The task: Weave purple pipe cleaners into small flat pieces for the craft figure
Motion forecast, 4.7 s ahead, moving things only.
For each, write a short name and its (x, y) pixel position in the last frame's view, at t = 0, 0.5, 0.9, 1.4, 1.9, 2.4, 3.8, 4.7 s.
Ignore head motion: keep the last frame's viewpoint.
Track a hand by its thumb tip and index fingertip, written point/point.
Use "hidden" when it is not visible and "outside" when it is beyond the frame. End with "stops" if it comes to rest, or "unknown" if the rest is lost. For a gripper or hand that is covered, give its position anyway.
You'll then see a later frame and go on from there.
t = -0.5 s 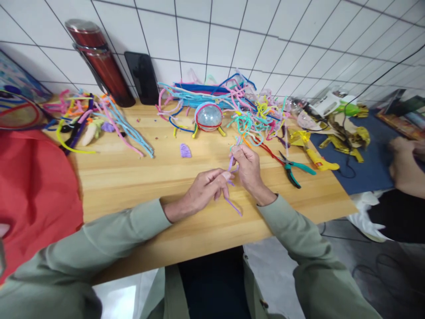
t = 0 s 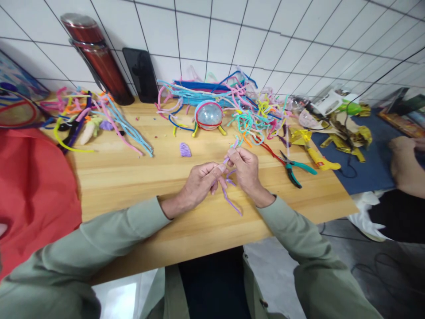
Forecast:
short purple pipe cleaner: (226, 161) (230, 161) (237, 159) (228, 154) (222, 154) (229, 151) (223, 155) (222, 155)
small woven purple pipe cleaner piece: hidden hidden hidden hidden (211, 174) (210, 173) (214, 159) (214, 159)
left hand: (227, 166)/(225, 179) (230, 170)/(229, 179) (233, 174)/(230, 185) (221, 161)/(217, 175) (217, 156)/(211, 168) (212, 173)/(209, 175) (221, 163)/(218, 161) (221, 162)/(218, 162)
right hand: (228, 148)/(227, 161) (237, 143)/(232, 154) (246, 136)/(242, 150) (231, 151)/(230, 140) (225, 154)/(223, 157) (228, 152)/(225, 154) (221, 160)/(224, 162) (221, 161)/(225, 162)

